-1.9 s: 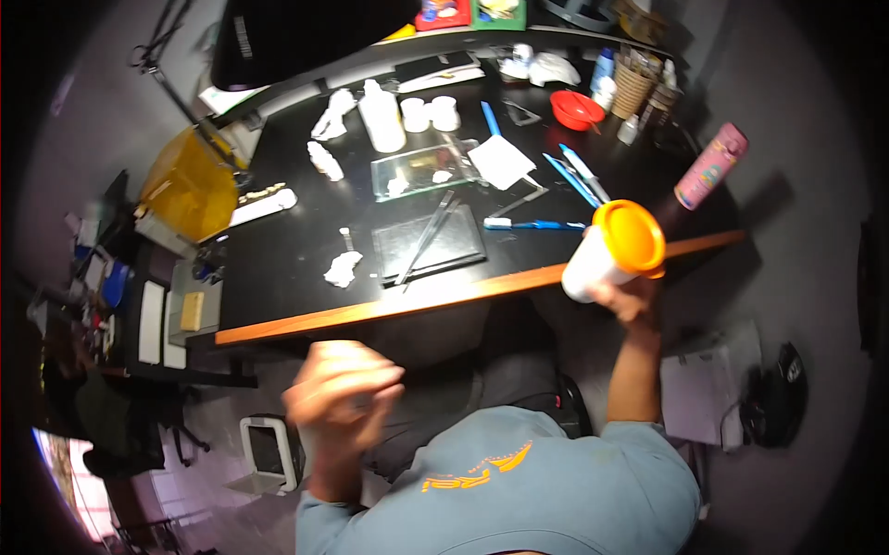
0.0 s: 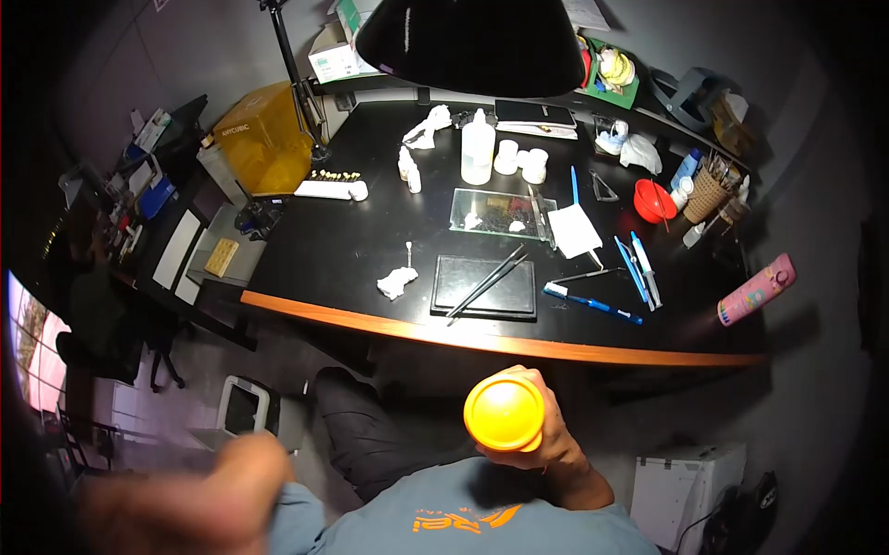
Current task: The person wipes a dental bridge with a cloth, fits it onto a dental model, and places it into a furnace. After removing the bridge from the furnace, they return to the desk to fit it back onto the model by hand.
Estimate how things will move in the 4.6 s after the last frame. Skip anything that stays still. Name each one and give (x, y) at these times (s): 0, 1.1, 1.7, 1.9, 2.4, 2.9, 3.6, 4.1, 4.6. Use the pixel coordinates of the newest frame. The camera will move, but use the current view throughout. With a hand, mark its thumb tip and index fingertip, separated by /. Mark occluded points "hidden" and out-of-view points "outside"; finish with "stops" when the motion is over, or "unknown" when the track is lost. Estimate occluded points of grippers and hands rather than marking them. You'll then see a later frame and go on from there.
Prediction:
white plastic cup: (506, 433) (466, 422) (482, 442) (504, 451) (526, 478) (535, 464) (514, 410) (528, 427) (624, 357)
orange cup lid: (504, 412) (382, 393) (397, 405) (398, 405) (398, 404) (401, 409) (518, 410) (556, 421) (559, 398)
right hand: (479, 446)/(495, 384) (432, 439)/(461, 392) (475, 494)/(521, 455) (492, 507)/(552, 465) (494, 527)/(585, 490) (507, 499)/(601, 449) (488, 424)/(515, 375) (499, 432)/(524, 384) (509, 414)/(535, 373)

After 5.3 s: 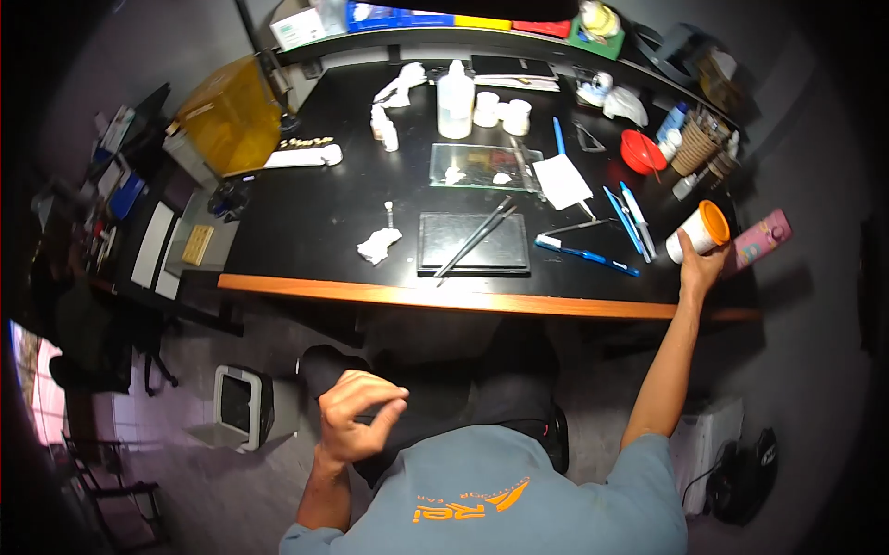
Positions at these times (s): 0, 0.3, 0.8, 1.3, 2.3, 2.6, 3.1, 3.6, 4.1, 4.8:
left hand: (400, 401)/(399, 395) outside outside (467, 444)/(478, 389) (289, 339)/(285, 336) (335, 118)/(334, 116) (380, 83)/(381, 82) (382, 101)/(380, 94) (377, 97)/(371, 96) (361, 93)/(367, 95)
right hand: (679, 229)/(716, 224) (698, 253)/(733, 255) (585, 346)/(597, 338) (496, 377)/(524, 340) (503, 349)/(510, 319) (496, 341)/(504, 314) (501, 337)/(517, 311) (502, 334)/(520, 312) (524, 341)/(530, 326) (610, 315)/(627, 291)

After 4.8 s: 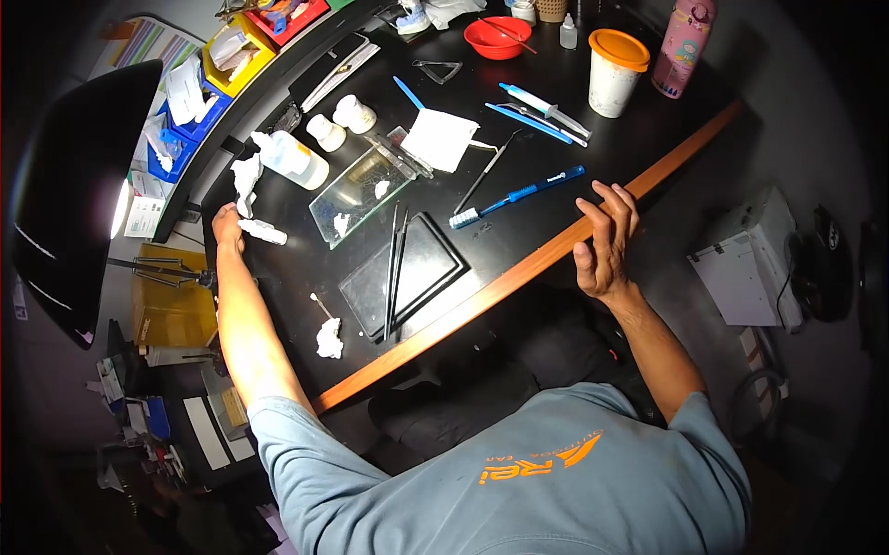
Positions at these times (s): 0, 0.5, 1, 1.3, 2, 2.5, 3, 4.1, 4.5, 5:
left hand: (234, 205)/(240, 200) (249, 186)/(242, 170) (253, 194)/(255, 185) (253, 196)/(254, 187) (237, 187)/(229, 192) (218, 236)/(206, 221) (383, 472)/(371, 459) (467, 513)/(479, 506) outside outside
right hand: (578, 245)/(582, 201) (577, 246)/(583, 199) (575, 247)/(583, 199) (575, 247)/(583, 200) (576, 246)/(584, 201) (575, 242)/(583, 205) (503, 410)/(495, 417) (383, 509)/(390, 508) outside outside

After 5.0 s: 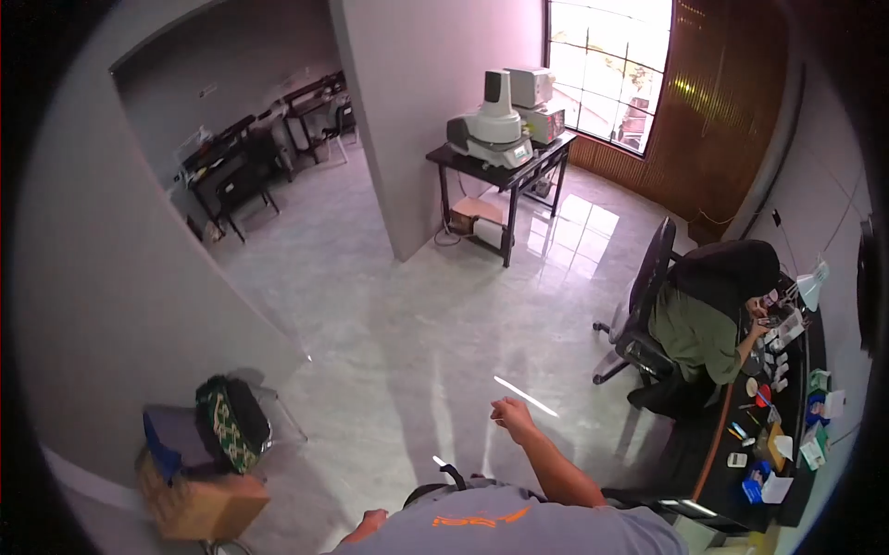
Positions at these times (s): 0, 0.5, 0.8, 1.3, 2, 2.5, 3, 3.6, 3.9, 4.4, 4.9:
left hand: (386, 512)/(386, 514) (425, 372)/(422, 376) (467, 267)/(466, 271) (539, 210)/(537, 213) (573, 107)/(572, 107) (556, 107)/(552, 104) (550, 108)/(539, 101) stops
right hand: (493, 403)/(494, 409) (555, 373)/(553, 376) (583, 350)/(580, 355) (607, 242)/(608, 242) (621, 219)/(620, 219) (628, 178)/(628, 180) (609, 162)/(611, 164) (602, 152)/(603, 153) (601, 153)/(602, 154) stops

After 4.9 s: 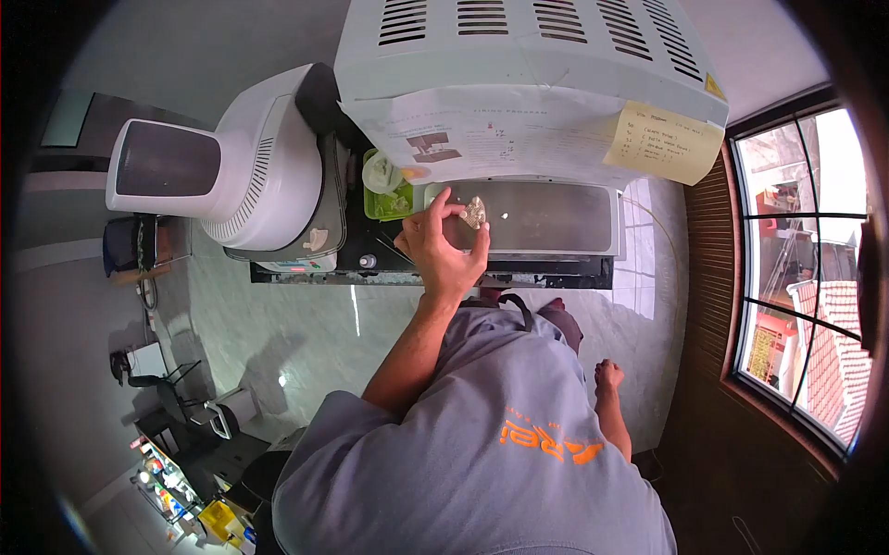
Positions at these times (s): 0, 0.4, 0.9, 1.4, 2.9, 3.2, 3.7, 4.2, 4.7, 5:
dental model with bridge: (474, 214) (474, 215) (476, 216) (479, 218) (480, 348) (417, 377) (258, 404) (193, 385) (152, 380) (140, 387)
left hand: (483, 229)/(449, 189) (484, 231)/(449, 190) (483, 233)/(452, 192) (486, 235)/(456, 195) (494, 372)/(472, 349) (428, 401)/(392, 382) (255, 419)/(227, 411) (189, 394)/(173, 392) (148, 387)/(140, 390) (136, 392)/(130, 395)
right hand: (605, 358)/(602, 361) (603, 359)/(600, 363) (602, 360)/(599, 363) (600, 358)/(598, 360) (563, 327)/(554, 331) (467, 353)/(442, 360) (240, 386)/(250, 393) (169, 368)/(184, 380) (134, 373)/(145, 382) (126, 379)/(135, 387)

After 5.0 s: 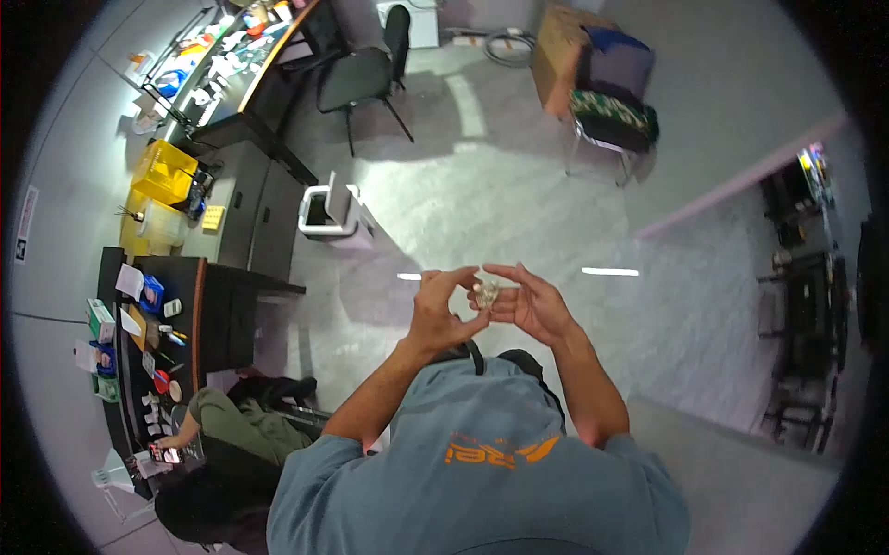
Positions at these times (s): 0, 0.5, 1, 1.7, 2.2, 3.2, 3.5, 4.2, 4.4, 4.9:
dental model with bridge: (485, 294) (427, 96) (346, 34) (248, 63) (242, 80) stops
left hand: (482, 309)/(476, 270) (426, 99)/(414, 72) (345, 33)/(331, 22) (250, 59)/(240, 59) (241, 79)/(225, 85) (323, 103)/(323, 113) (330, 109)/(330, 118) (287, 106)/(282, 115) (293, 109)/(287, 117) (293, 99)/(287, 109)
right hand: (522, 262)/(485, 266) (445, 72)/(424, 86) (362, 24)/(355, 36) (296, 30)/(295, 36) (254, 35)/(254, 40) (305, 22)/(307, 23) (319, 24)/(321, 24) (317, 61)/(318, 62) (307, 53)/(309, 55) (295, 34)/(296, 38)

